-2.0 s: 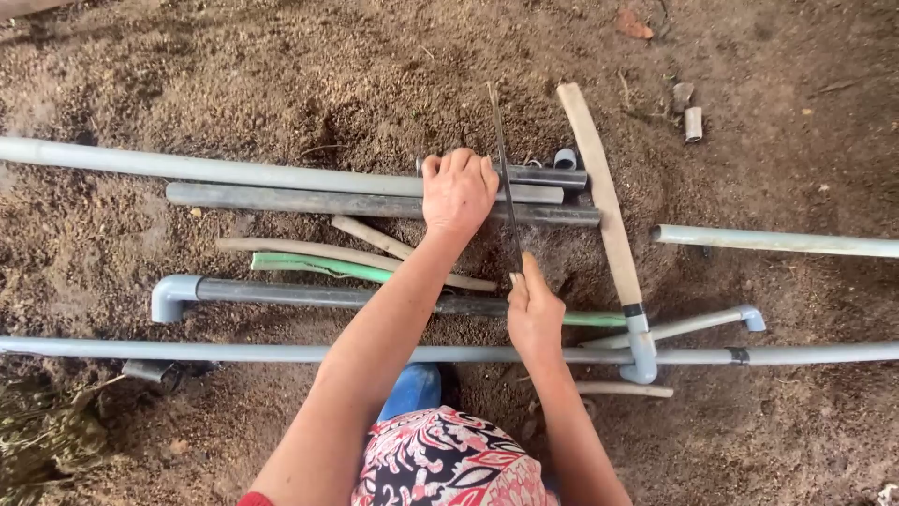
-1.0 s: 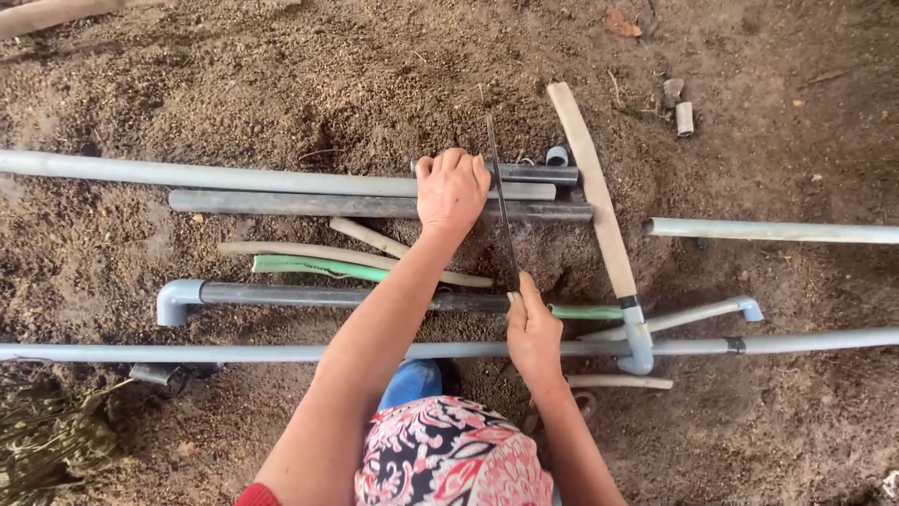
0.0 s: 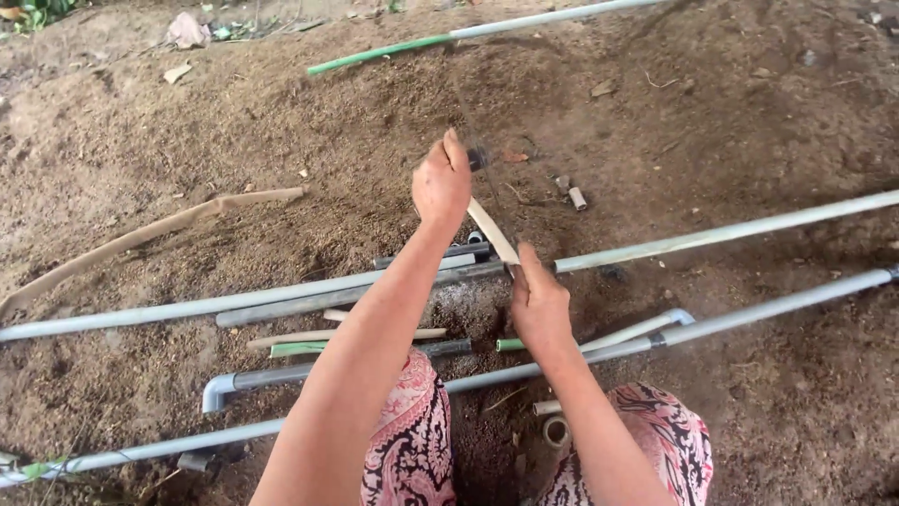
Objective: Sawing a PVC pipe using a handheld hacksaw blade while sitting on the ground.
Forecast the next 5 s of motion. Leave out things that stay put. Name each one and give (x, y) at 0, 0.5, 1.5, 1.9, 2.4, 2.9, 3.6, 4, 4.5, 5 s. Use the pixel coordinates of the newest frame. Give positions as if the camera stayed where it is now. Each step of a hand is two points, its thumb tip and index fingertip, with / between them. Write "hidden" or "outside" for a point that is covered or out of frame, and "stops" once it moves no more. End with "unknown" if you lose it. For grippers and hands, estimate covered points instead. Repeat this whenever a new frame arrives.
hacksaw blade: (485, 197) (490, 199) (496, 144) (509, 145) (488, 177) (470, 173) (482, 160) (486, 163) (513, 160) (488, 172)
short dark gray PVC pipe piece: (473, 160) (479, 168) (489, 162) (500, 166) (470, 146) (448, 136) (468, 152) (464, 136) (467, 139) (470, 148)
left hand: (451, 136)/(462, 159) (461, 137)/(470, 162) (471, 134)/(470, 156) (482, 138)/(482, 157) (445, 116)/(454, 141) (420, 110)/(434, 131) (447, 122)/(446, 142) (446, 109)/(451, 131) (455, 124)/(454, 135) (460, 120)/(467, 147)
right hand: (520, 271)/(521, 242) (518, 264)/(517, 236) (515, 242)/(516, 213) (522, 240)/(521, 211) (501, 253)/(499, 221) (506, 268)/(496, 240) (505, 262)/(501, 232) (512, 260)/(505, 229) (533, 258)/(525, 229) (520, 267)/(513, 236)

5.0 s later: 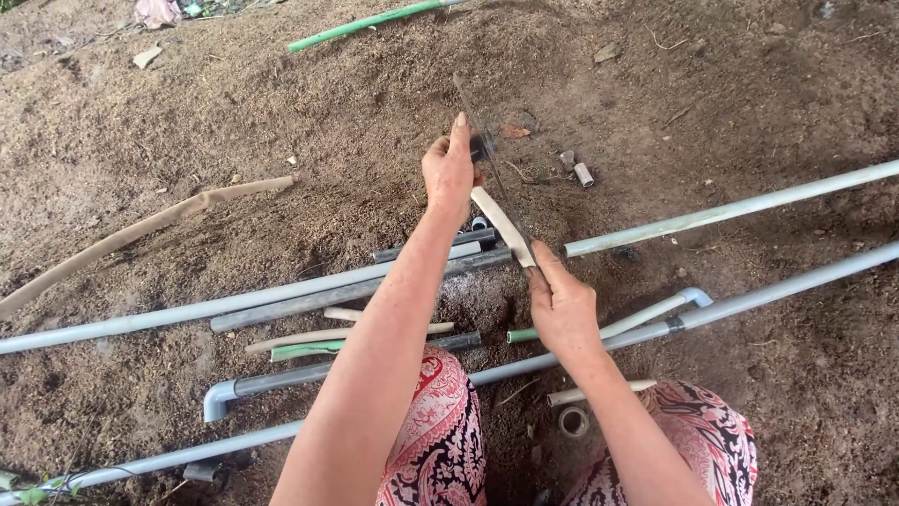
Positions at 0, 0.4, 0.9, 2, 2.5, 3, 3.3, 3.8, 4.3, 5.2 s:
hacksaw blade: (494, 171) (503, 175) (490, 171) (488, 180) (488, 168) (500, 191) (492, 175) (505, 164) (542, 254) (436, 260)
short dark gray PVC pipe piece: (476, 148) (475, 146) (466, 145) (460, 148) (472, 155) (466, 153) (476, 157) (492, 162) (392, 227) (420, 259)
left hand: (463, 118)/(472, 146) (458, 114)/(470, 143) (444, 115)/(456, 143) (434, 120)/(448, 143) (447, 126)/(460, 145) (443, 121)/(460, 140) (451, 129)/(464, 150) (466, 135)/(475, 151) (404, 229)/(391, 222) (427, 266)/(412, 253)
right hand: (535, 272)/(526, 239) (537, 272)/(535, 241) (537, 278)/(530, 249) (533, 283)/(525, 253) (529, 269)/(519, 243) (535, 279)/(522, 250) (531, 275)/(523, 249) (534, 271)/(526, 243) (579, 327)/(584, 299) (456, 314)/(457, 300)

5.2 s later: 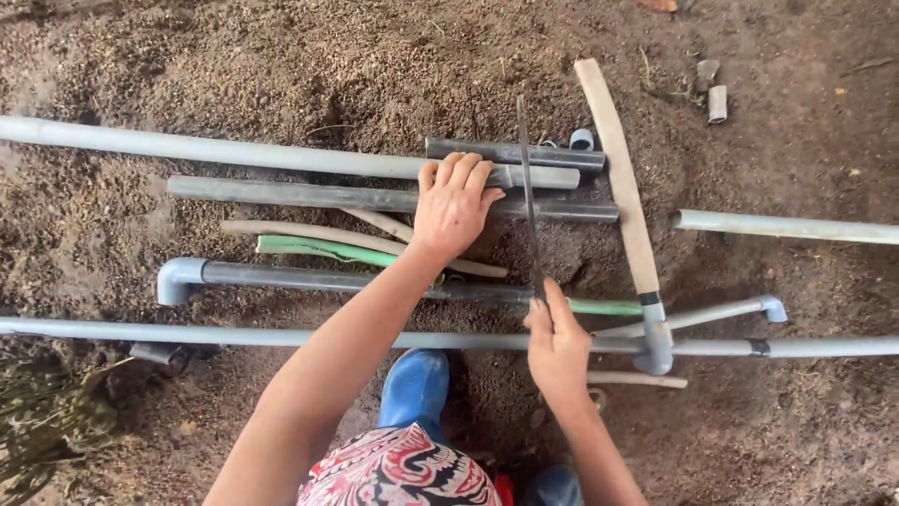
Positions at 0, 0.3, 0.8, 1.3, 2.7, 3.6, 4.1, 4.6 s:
hacksaw blade: (530, 197) (536, 196) (537, 207) (528, 213) (529, 226) (239, 422) hidden hidden
short dark gray PVC pipe piece: (497, 176) (501, 173) (510, 180) (514, 181) (510, 183) (517, 177) (501, 175) (510, 168)
left hand: (502, 190)/(489, 160) (504, 184)/(495, 155) (507, 176)/(500, 163) (508, 183)/(503, 165) (504, 180)/(493, 174) (509, 177)/(498, 174) (493, 171)/(485, 167) (497, 168)/(495, 154)
right hand: (539, 303)/(541, 274) (544, 305)/(552, 280) (542, 314)/(550, 291) (538, 321)/(545, 295) (548, 332)/(555, 306) (679, 473)/(620, 317) (603, 131)/(575, 65) (463, 283)/(470, 226)

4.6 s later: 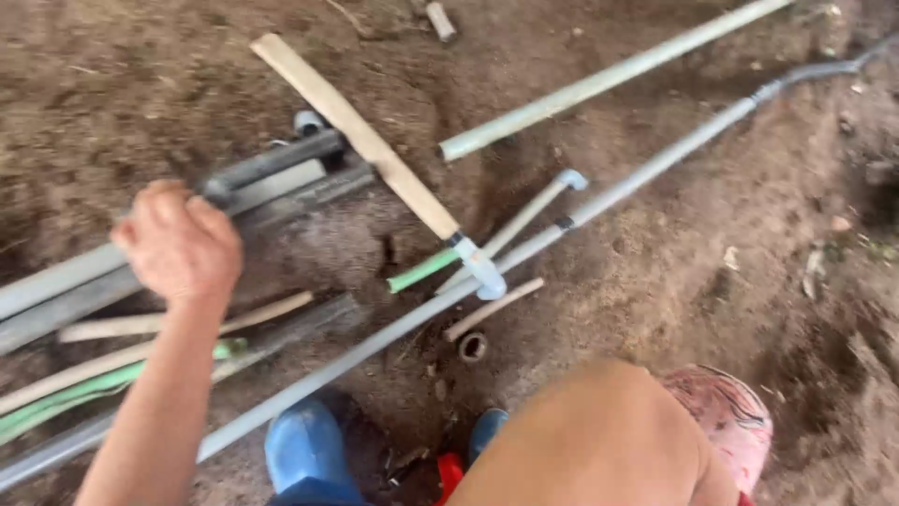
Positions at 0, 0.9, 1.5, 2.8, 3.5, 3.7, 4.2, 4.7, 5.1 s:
hacksaw blade: hidden (258, 234) (267, 239) (223, 211) (229, 212) (240, 221) (252, 223) (233, 218) (239, 218)
short dark gray PVC pipe piece: (214, 193) (225, 214) (227, 211) (234, 217) (235, 216) (233, 223) (235, 219) (235, 217) (233, 211)
left hand: (194, 202)/(183, 187) (214, 216)/(204, 215) (212, 216)/(206, 216) (215, 219)/(209, 217) (219, 215)/(214, 220) (225, 224)/(208, 223) (220, 220)/(207, 219) (216, 217)/(209, 221) (210, 214)/(211, 219)
right hand: outside/(69, 363) (351, 329)/(335, 294) (365, 333)/(341, 298) (321, 305)/(306, 272) (327, 304)/(308, 274) (344, 318)/(329, 285) (348, 322)/(335, 287) (326, 309)/(309, 274) (340, 316)/(324, 284)

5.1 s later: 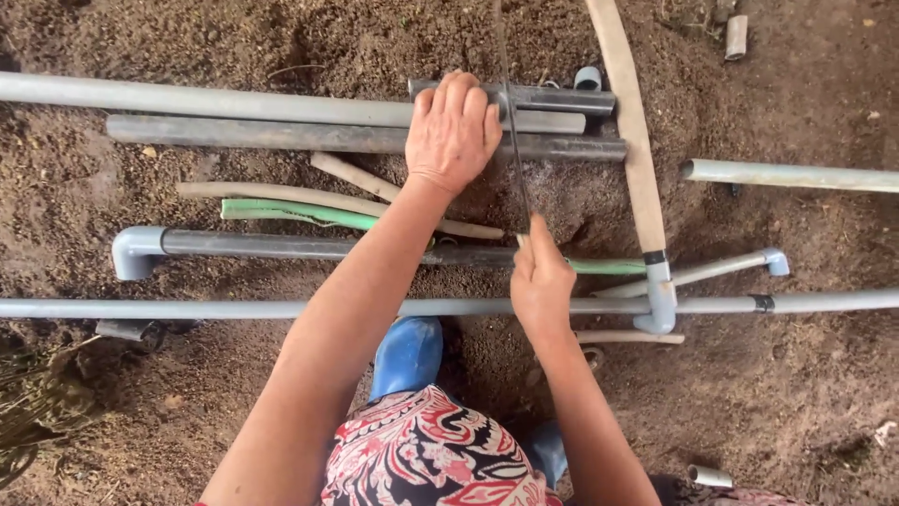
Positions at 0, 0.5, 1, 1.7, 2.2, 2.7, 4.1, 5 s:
hacksaw blade: (511, 119) (509, 96) (519, 131) (521, 119) (526, 129) (532, 147) (513, 116) (511, 103)
right hand: (526, 249)/(535, 215) (537, 230)/(543, 191) (546, 257)/(555, 220) (547, 237)/(561, 205) (557, 244)/(562, 207) (556, 269)/(568, 234) (527, 248)/(538, 212) (517, 222)/(533, 190)

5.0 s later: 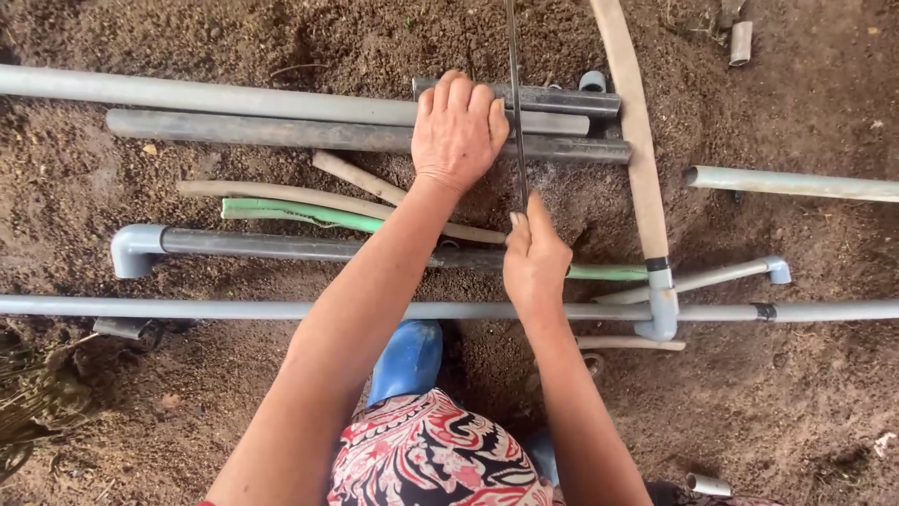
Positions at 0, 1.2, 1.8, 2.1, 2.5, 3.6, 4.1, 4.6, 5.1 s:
hacksaw blade: (517, 105) (516, 139) (513, 100) (514, 131) (513, 147) (515, 101) (518, 100) (517, 133) (515, 138)
right hand: (519, 225)/(537, 193) (513, 269)/(529, 231) (513, 228)/(530, 193) (508, 258)/(518, 226) (507, 276)/(520, 238) (511, 236)/(527, 204) (507, 236)/(523, 201) (507, 268)/(523, 236) (505, 268)/(520, 235)

